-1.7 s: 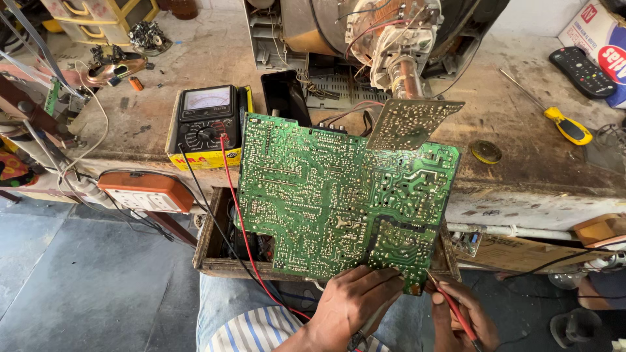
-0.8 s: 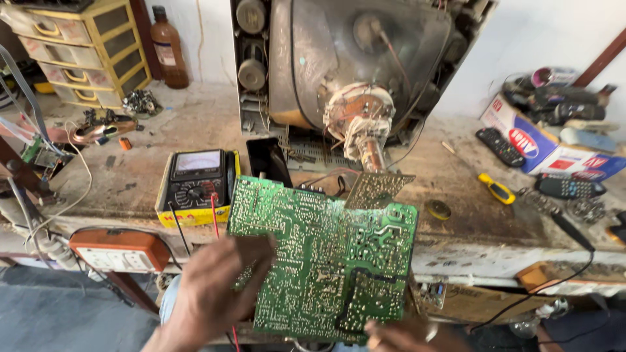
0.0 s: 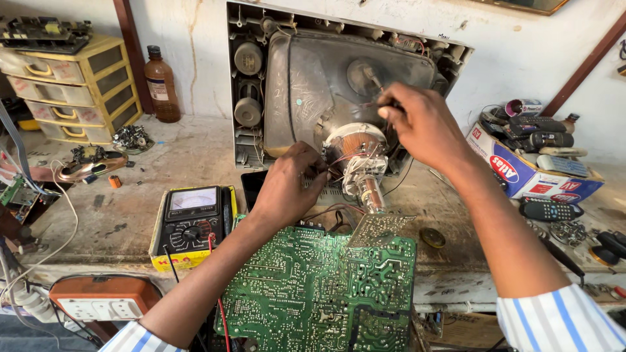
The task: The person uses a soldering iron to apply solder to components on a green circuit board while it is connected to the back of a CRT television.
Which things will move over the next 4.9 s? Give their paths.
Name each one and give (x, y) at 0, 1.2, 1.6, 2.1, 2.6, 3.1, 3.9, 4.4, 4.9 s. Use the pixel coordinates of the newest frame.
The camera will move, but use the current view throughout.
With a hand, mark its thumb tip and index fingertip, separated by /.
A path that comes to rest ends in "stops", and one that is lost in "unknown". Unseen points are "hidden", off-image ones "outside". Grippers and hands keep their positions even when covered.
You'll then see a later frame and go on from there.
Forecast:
bundle of thin colored wires: (335, 166) (229, 135) (262, 211) (281, 250) (292, 254) (295, 256) (284, 244) (289, 248) (280, 243)
left hand: (325, 177)/(319, 166) (187, 139)/(168, 140) (152, 318)/(152, 324) (295, 340)/(295, 333) (319, 339)/(318, 335) (325, 348)/(324, 342) (329, 343)/(327, 337) (338, 346)/(335, 337) (326, 337)/(324, 330)
right hand: (384, 115)/(382, 108) (424, 221)/(421, 210) (471, 309)/(465, 297) outside outside outside outside/(357, 345) outside outside

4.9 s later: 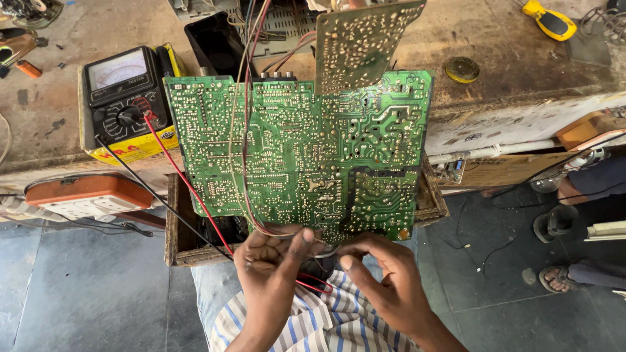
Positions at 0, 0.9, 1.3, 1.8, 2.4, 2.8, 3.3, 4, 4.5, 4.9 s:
bundle of thin colored wires: (243, 132) (239, 130) (238, 123) (243, 117) (244, 134) (247, 142) (259, 145) (252, 147) (251, 145) (243, 142)
small round yellow flux tin: (461, 69) (461, 69) (461, 69) (465, 67) (361, 224) (333, 242) (330, 244) (327, 246) (323, 248) (350, 231)
left hand: (306, 235)/(304, 227) (300, 236)/(301, 229) (303, 248)/(300, 240) (308, 244)/(302, 235) (307, 233)/(298, 230) (308, 233)/(299, 233) (312, 233)/(303, 236) (307, 235)/(300, 239) (305, 232)/(295, 237) (290, 244)/(277, 251)
right hand: (346, 260)/(340, 254) (335, 273)/(336, 263) (358, 243)/(352, 236) (457, 82)/(482, 55) (358, 245)/(381, 206) (332, 263)/(358, 217) (328, 267)/(353, 220) (326, 269)/(350, 225) (326, 269)/(344, 233) (350, 253)/(372, 216)

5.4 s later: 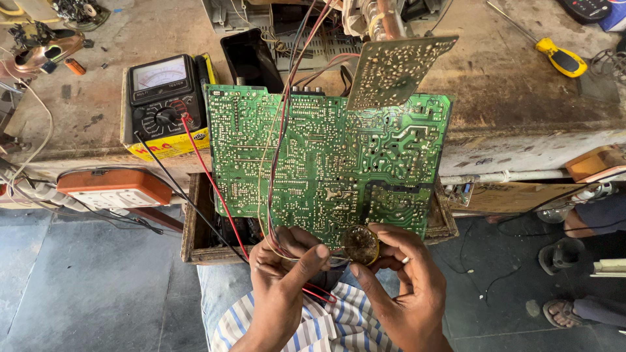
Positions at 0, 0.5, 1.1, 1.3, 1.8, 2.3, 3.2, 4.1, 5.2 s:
bundle of thin colored wires: (274, 152) (266, 153) (252, 154) (271, 155) (244, 140) (252, 118) (269, 133) stops
small round yellow flux tin: (360, 244) (363, 241) (348, 246) (345, 247) (368, 239) (459, 94) hidden (447, 95) (447, 95)
black power cord: hidden hidden hidden hidden hidden hidden (387, 36) (406, 53) (462, 1)
left hand: (322, 250)/(311, 258) (317, 251)/(306, 258) (317, 228)/(310, 228) (325, 231)/(312, 243) (315, 243)/(298, 252) (262, 234)/(264, 213) (261, 241)/(246, 211) (270, 251)/(266, 237) (282, 255)/(278, 239)
right hand: (357, 267)/(379, 230) (360, 263)/(383, 228) (345, 269)/(366, 230) (342, 271)/(364, 233) (362, 261)/(385, 226) (455, 99)/(468, 81) (392, 13)/(385, 9) (434, 40)/(437, 36) outside

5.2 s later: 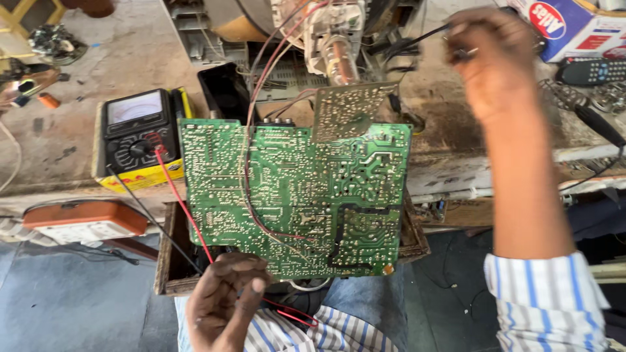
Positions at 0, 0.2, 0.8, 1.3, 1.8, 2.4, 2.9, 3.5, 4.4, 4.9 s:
black power cord: (416, 44) (450, 34) outside (361, 308) (250, 289) (263, 299) (311, 315) (341, 322) (345, 308) (326, 297)
left hand: (258, 283)/(254, 268) (276, 297)/(272, 283) outside/(379, 342) (307, 323)/(304, 317) outside (116, 346)/(103, 326) outside/(349, 337) (351, 336)/(354, 336) (336, 309)/(335, 316) (325, 293)/(329, 304)
right hand: (463, 33)/(462, 25) (563, 38)/(570, 32) (401, 303)/(388, 293) (449, 279)/(444, 267) (539, 258)/(535, 254) (519, 285)/(515, 280) (359, 348)/(360, 337) (365, 321)/(362, 308) (360, 311)/(361, 307) (359, 305)/(353, 287)

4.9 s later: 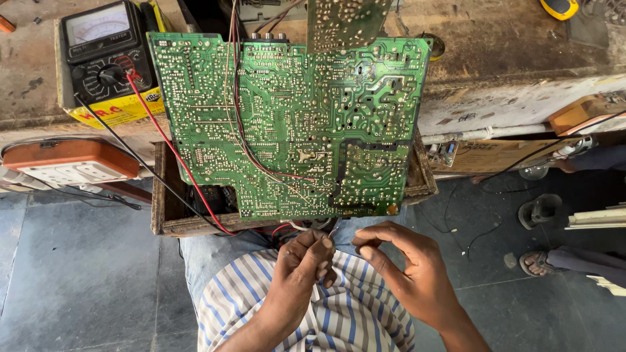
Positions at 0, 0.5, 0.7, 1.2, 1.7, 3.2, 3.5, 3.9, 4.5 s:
small round yellow flux tin: (434, 46) (434, 46) (434, 46) (434, 46) (434, 46) (434, 46) (434, 46) (468, 46) (365, 227)
black power cord: (328, 244) (331, 249) (345, 250) (342, 253) (336, 251) (339, 264) (322, 257) (317, 244) (325, 237)
left hand: (326, 240)/(331, 251) (332, 243)/(336, 256) (341, 251)/(340, 258) (340, 257)/(338, 251) (332, 251)/(332, 253) (333, 274)/(328, 274) (321, 265)/(324, 264) (319, 247)/(320, 242) (333, 244)/(328, 245)
right hand: (363, 252)/(356, 234) (356, 254)/(356, 244) (355, 253)/(356, 246) (350, 258)/(348, 251) (348, 259)/(347, 249) (361, 264)/(353, 261) (456, 110)/(464, 89) (451, 49)/(475, 28) (356, 247)/(390, 209)

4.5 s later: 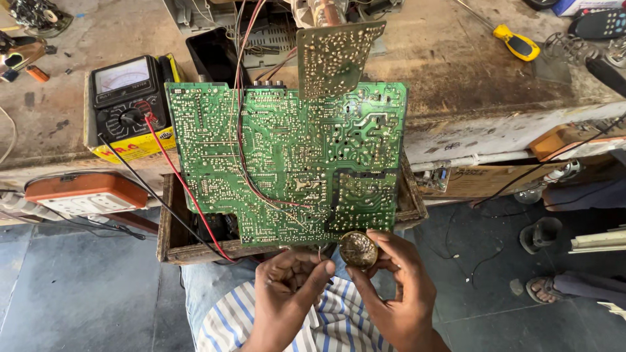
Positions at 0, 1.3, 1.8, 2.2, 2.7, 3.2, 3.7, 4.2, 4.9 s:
small round yellow flux tin: (358, 249) (347, 255) (341, 262) (338, 265) (408, 208) (437, 100) (422, 94) stops
black power cord: (322, 259) (321, 259) (320, 282) (318, 282) (319, 285) (264, 284) (264, 284) hidden hidden
black-handled soldering iron: (606, 76) (606, 76) (606, 76) (606, 76) (606, 76) (606, 76) (606, 76) (606, 76) outside
left hand: (330, 266)/(324, 267) (325, 264)/(324, 269) (325, 265)/(325, 276) (321, 263)/(321, 274) (313, 289)/(316, 299) (270, 290)/(269, 283) (128, 277)/(118, 259) (130, 171)/(87, 130) (144, 145)/(141, 134)
right hand: (351, 268)/(379, 232) (344, 272)/(368, 240) (341, 280)/(359, 250) (338, 284)/(352, 258) (401, 232)/(439, 198) (427, 104)/(451, 86) (456, 125)/(471, 122) (463, 159)/(469, 152) outside

